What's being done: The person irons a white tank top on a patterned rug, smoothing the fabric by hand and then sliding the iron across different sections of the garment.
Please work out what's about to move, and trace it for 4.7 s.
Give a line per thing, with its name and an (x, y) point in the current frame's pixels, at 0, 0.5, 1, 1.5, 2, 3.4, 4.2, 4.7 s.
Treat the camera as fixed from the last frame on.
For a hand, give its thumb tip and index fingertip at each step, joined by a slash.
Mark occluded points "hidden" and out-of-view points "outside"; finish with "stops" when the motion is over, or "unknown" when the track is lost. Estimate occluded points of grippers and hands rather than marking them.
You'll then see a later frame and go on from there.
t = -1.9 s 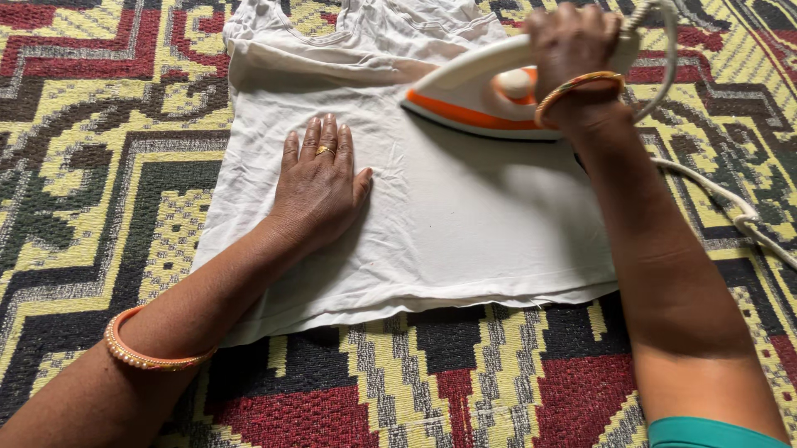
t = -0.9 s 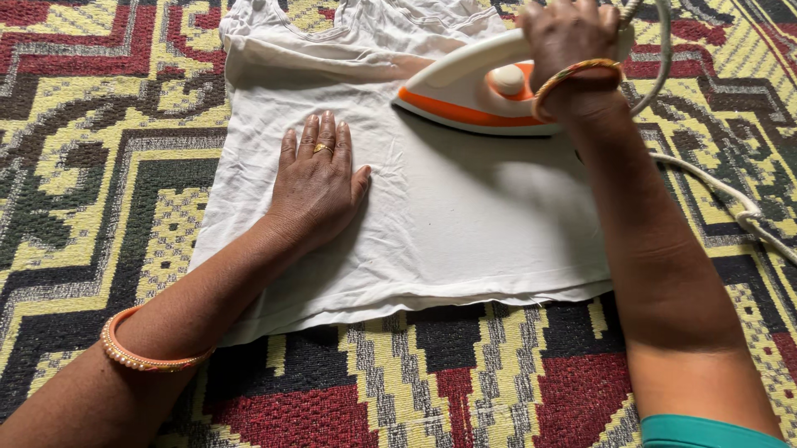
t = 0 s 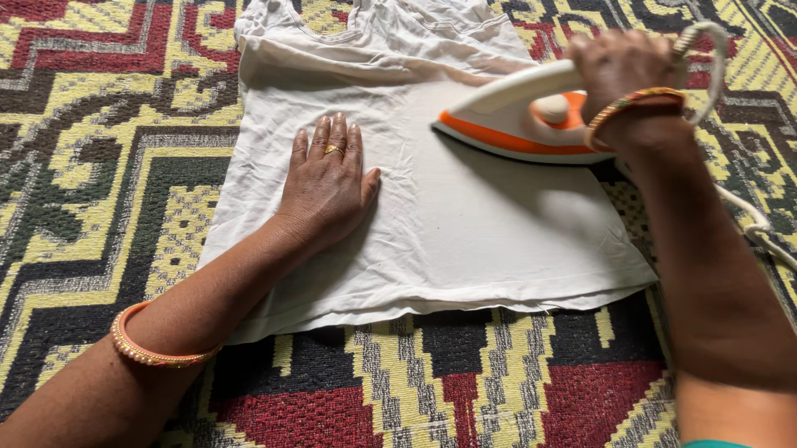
white and orange iron: (554, 116) (545, 140) (579, 154) (578, 180) (549, 213) (600, 242) (622, 196) (590, 137)
right hand: (598, 73)/(585, 64) (594, 99)/(569, 74) (603, 142)/(605, 110) (602, 165)/(591, 133) (577, 204)/(553, 167) (643, 232)/(592, 204) (645, 183)/(619, 155) (601, 105)/(616, 79)

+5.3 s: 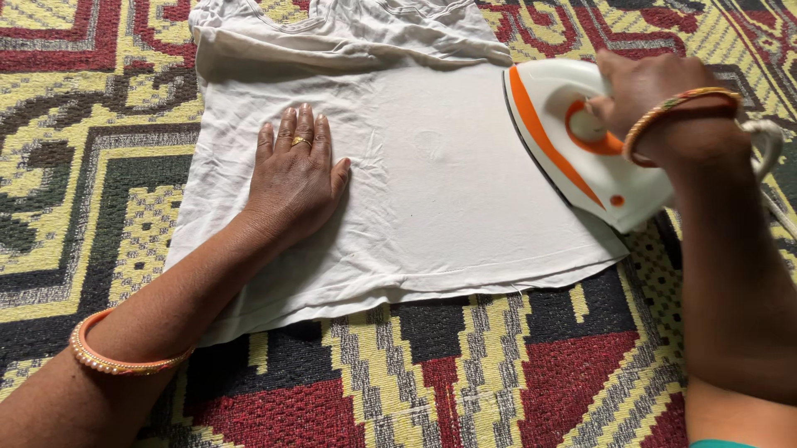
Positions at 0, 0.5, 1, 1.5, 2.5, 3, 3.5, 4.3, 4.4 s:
white and orange iron: (588, 137) (594, 146) (584, 153) (554, 128) (533, 125) (539, 147) (482, 104) (526, 151) (565, 158)
right hand: (600, 105)/(615, 71) (625, 140)/(624, 75) (609, 158)/(619, 93) (568, 114)/(582, 49) (534, 119)/(555, 74) (565, 135)/(558, 76) (515, 85)/(491, 40) (560, 118)/(530, 96) (606, 134)/(574, 110)

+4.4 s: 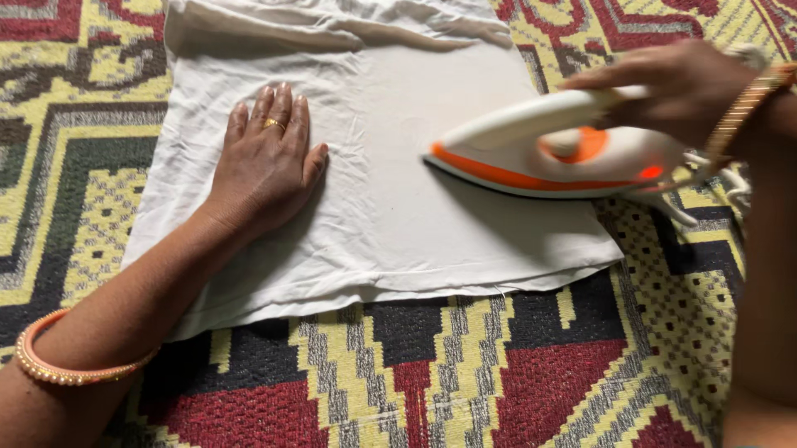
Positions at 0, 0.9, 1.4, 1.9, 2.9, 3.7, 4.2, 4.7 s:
white and orange iron: (560, 149) (601, 215) (518, 238) (542, 198) (463, 132) (419, 116) (444, 204) (570, 188)
left hand: (321, 146)/(295, 94) (317, 149)/(294, 97) (321, 146)/(281, 98) (320, 150)/(280, 102) (324, 149)/(287, 99) stops
right hand: (605, 124)/(572, 96) (660, 198)/(609, 168) (577, 218)/(518, 193) (593, 170)/(546, 145) (460, 109)/(443, 48) (394, 62)/(431, 43) (429, 185)/(420, 107) (600, 176)/(542, 137)

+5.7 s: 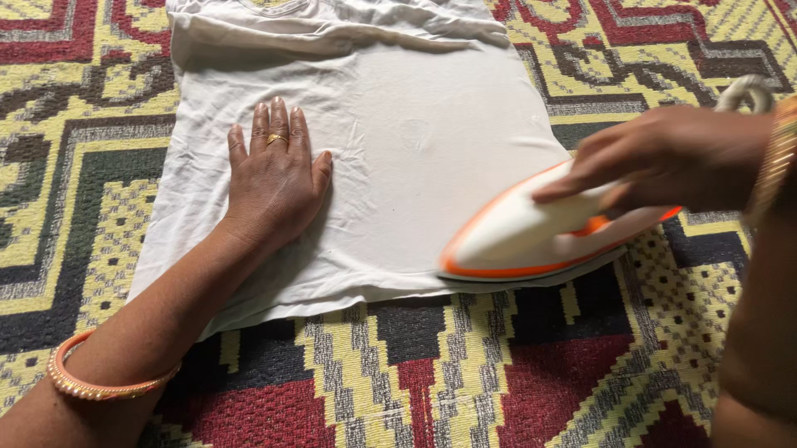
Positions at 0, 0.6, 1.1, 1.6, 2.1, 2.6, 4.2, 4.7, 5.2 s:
white and orange iron: (560, 224) (487, 244) (545, 213) (497, 144) (479, 63) (513, 67) (514, 129) (494, 103) (475, 77)
right hand: (587, 216)/(528, 211) (513, 249)/(451, 228) (565, 229)/(512, 197) (495, 120)/(460, 104) (482, 25)/outside (502, 34)/(482, 5) (511, 123)/(505, 79) unknown

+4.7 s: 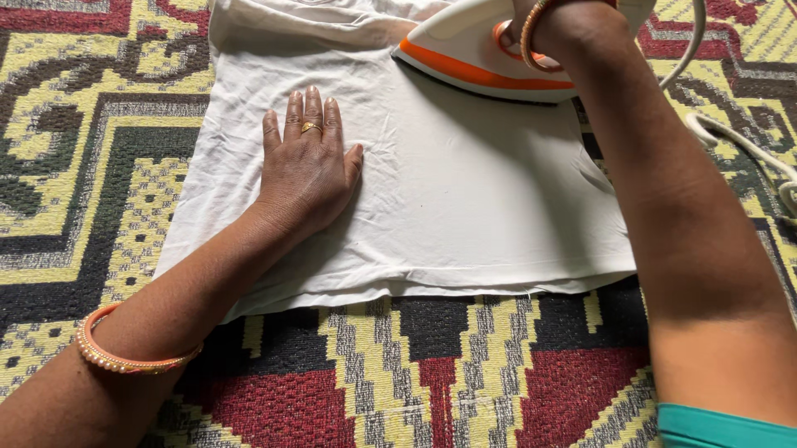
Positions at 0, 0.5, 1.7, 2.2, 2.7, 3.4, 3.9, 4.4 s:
white and orange iron: (530, 107) (512, 79) (541, 217) (569, 237) (536, 251) (585, 158) (551, 64) (537, 60)

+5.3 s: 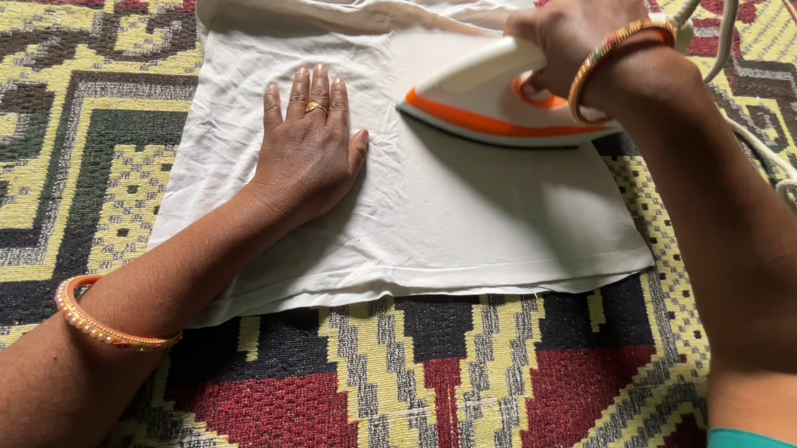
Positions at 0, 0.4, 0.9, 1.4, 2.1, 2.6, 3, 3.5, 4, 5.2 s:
white and orange iron: (523, 95) (533, 171) (601, 215) (549, 70) (590, 62) (632, 82) (672, 84) (692, 79) stops
white tank top: (401, 132) (401, 132) (401, 132) (401, 132) (401, 132) (401, 132) (401, 132) (401, 132) (409, 130) (502, 158)
left hand: (360, 132)/(331, 77) (358, 132)/(329, 78) (375, 140)/(347, 83) (493, 258)/(500, 192) (504, 274)/(512, 212) (509, 290)/(511, 263) (503, 288)/(513, 255) (430, 63)/(431, 57) outside unknown
right hand: (522, 91)/(522, 44) (541, 160)/(532, 125) (614, 211)/(606, 169) (546, 63)/(551, 17) (585, 58)/(602, 9) (626, 68)/(656, 31) (665, 62)/(697, 25) (598, 141)/(605, 141) (610, 229)/(625, 229) (694, 244)/(696, 263)

